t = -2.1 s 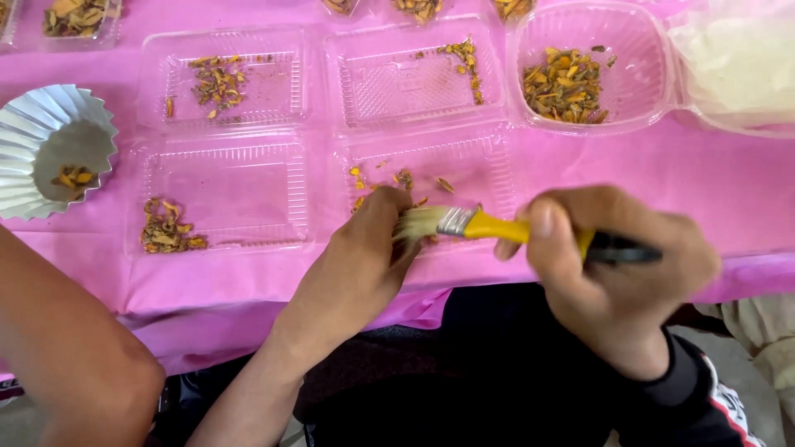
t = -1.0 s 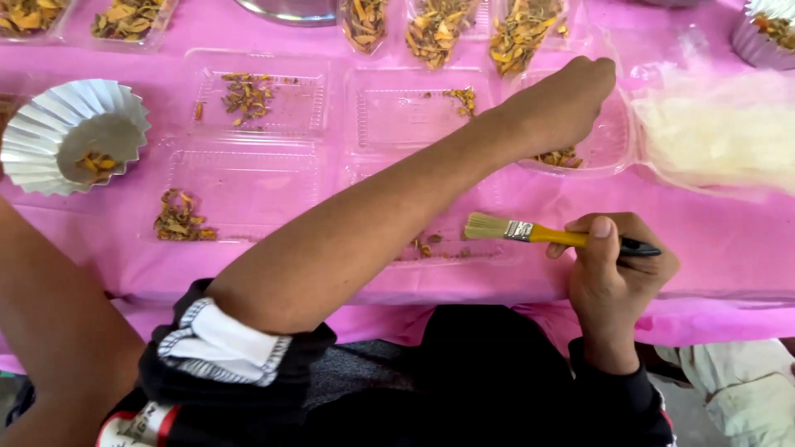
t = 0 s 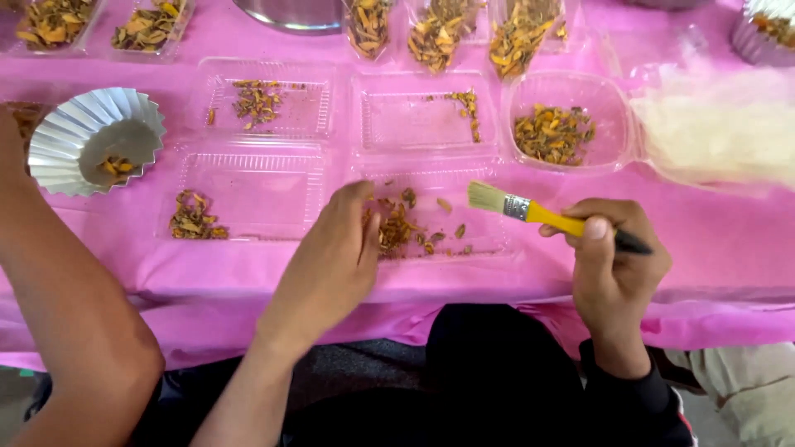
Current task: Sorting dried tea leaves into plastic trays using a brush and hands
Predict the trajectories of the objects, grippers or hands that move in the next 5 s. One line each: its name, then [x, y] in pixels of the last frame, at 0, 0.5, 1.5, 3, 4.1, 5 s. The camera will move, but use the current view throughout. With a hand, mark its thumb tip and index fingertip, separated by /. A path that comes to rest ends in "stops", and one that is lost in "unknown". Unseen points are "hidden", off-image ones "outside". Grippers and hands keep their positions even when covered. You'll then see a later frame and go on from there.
yellow and black paintbrush: [555, 220] [419, 219] [479, 231] [510, 230] [514, 241] [488, 255]
left hand: [376, 216]/[376, 188] [355, 234]/[361, 212] [350, 254]/[381, 226] [410, 182]/[405, 194] [414, 178]/[410, 185] [405, 176]/[408, 183]
right hand: [591, 214]/[570, 212] [424, 242]/[418, 224] [503, 239]/[493, 224] [562, 231]/[529, 223] [561, 242]/[525, 236] [532, 267]/[509, 250]

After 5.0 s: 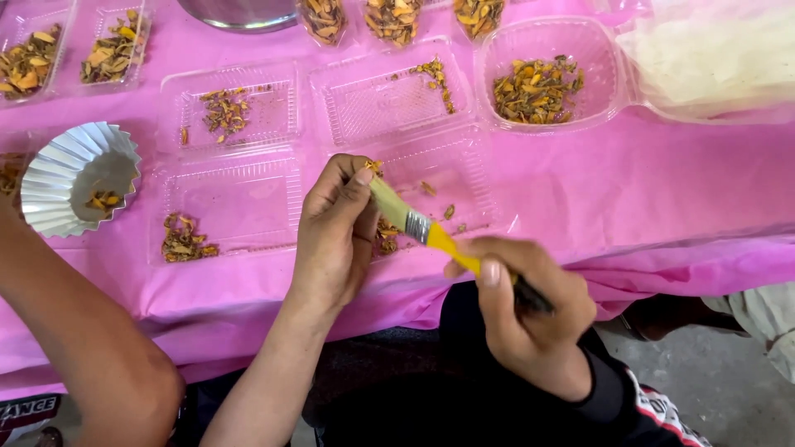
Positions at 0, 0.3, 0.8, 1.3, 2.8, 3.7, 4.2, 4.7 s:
yellow and black paintbrush: [455, 250] [434, 267] [490, 231] [467, 254] [554, 191] [543, 202] [415, 268] [409, 258]
pinch of dried tea leaves: [374, 166] [374, 179] [377, 196] [373, 189] hidden hidden hidden hidden
left hand: [369, 175]/[372, 183] [370, 188]/[375, 195] [369, 194]/[370, 195] [371, 196]/[373, 206] [464, 141]/[455, 150] [356, 230]/[363, 206] [369, 274]/[354, 239] [356, 272]/[352, 235]
right hand: [499, 257]/[478, 241] [478, 287]/[464, 265] [532, 248]/[510, 234] [522, 256]/[487, 244] [600, 169]/[575, 185] [590, 189]/[564, 189] [438, 289]/[433, 288] [425, 270]/[419, 267]

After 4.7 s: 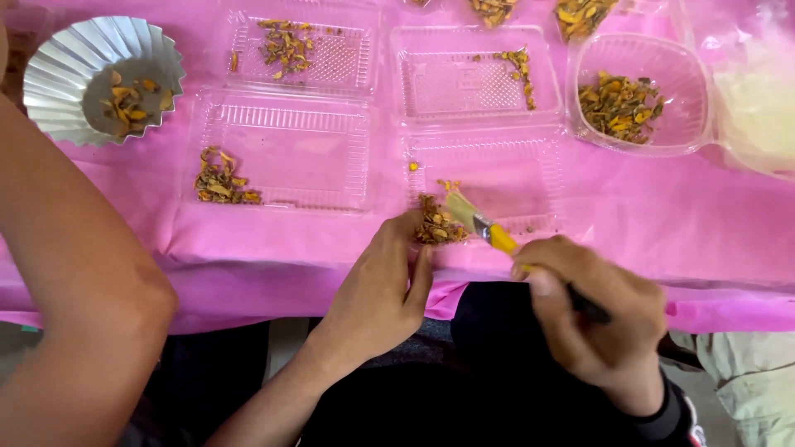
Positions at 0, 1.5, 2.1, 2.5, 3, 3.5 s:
yellow and black paintbrush: [515, 251] [624, 193] [612, 200] [608, 201] [646, 231] [647, 218]
pinch of dried tea leaves: hidden hidden hidden [485, 193] [481, 178] [473, 148]
left hand: [432, 253]/[426, 212] [482, 220]/[463, 181] [452, 226]/[471, 221] [448, 215]/[469, 220] [478, 164]/[476, 185] [464, 134]/[471, 147]
right hand: [539, 268]/[521, 263] [674, 185]/[639, 181] [645, 190]/[620, 188] [639, 190]/[616, 189] [701, 237]/[658, 224] [701, 249]/[654, 224]

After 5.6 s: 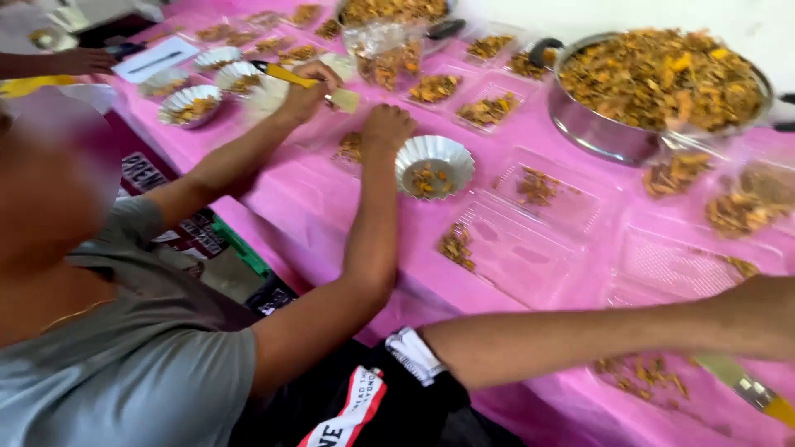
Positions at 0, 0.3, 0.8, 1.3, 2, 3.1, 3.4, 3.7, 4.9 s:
yellow and black paintbrush: [773, 404] outside outside outside [763, 424] outside outside outside outside
left hand: outside outside outside [652, 416]/[636, 368] [628, 382]/[630, 354] [639, 393]/[632, 369] [657, 398]/[646, 381] [678, 401]/[676, 395] [711, 312]/[689, 325]
right hand: [778, 377]/[764, 373] outside outside outside outside/[773, 431] outside outside outside outside

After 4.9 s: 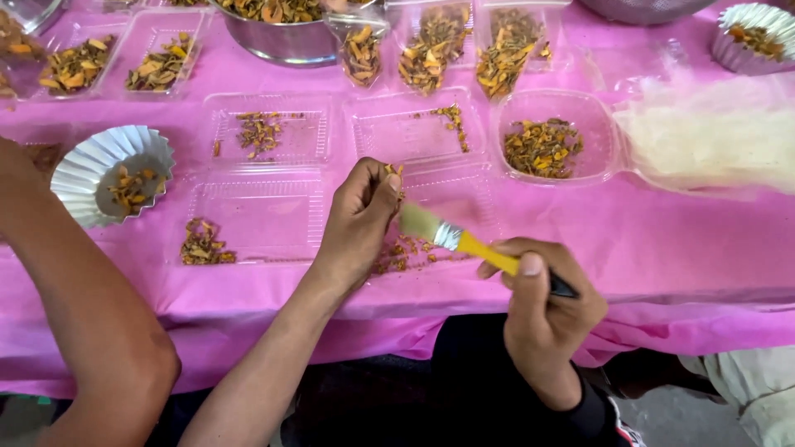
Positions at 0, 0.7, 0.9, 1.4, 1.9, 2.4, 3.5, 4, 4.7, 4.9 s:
yellow and black paintbrush: [484, 252] [488, 247] [480, 225] [508, 229] [481, 239] [497, 259] [473, 288] [533, 243] [534, 237] [528, 235]
pinch of dried tea leaves: [394, 174] [394, 192] [397, 199] [399, 203] [396, 207] [398, 201] [402, 199] [400, 189] [556, 126] hidden
left hand: [398, 176]/[388, 198] [393, 188]/[383, 205] [396, 192]/[386, 208] [400, 198]/[392, 216] [397, 201]/[390, 218] [397, 201]/[387, 221] [398, 206]/[395, 216] [399, 185]/[398, 200] [550, 119]/[559, 125] [506, 136]/[523, 126]
right hand: [533, 254]/[504, 246] [529, 238]/[500, 235] [531, 236]/[502, 221] [556, 229]/[527, 218] [532, 247]/[504, 236] [553, 275]/[522, 264] [518, 301]/[491, 284] [571, 245]/[536, 242] [561, 231]/[535, 230] [561, 230]/[534, 228]

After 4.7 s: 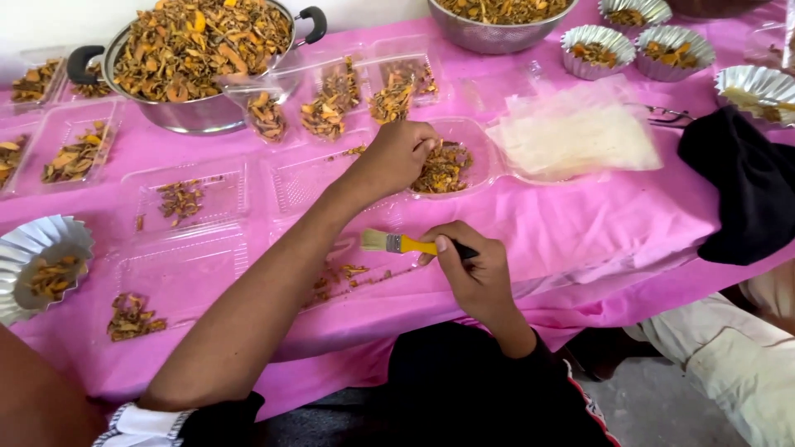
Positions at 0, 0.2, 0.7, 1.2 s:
left hand: [427, 145]/[438, 148] [386, 166]/[400, 155] [440, 156]/[426, 168] [306, 242]/[323, 231]

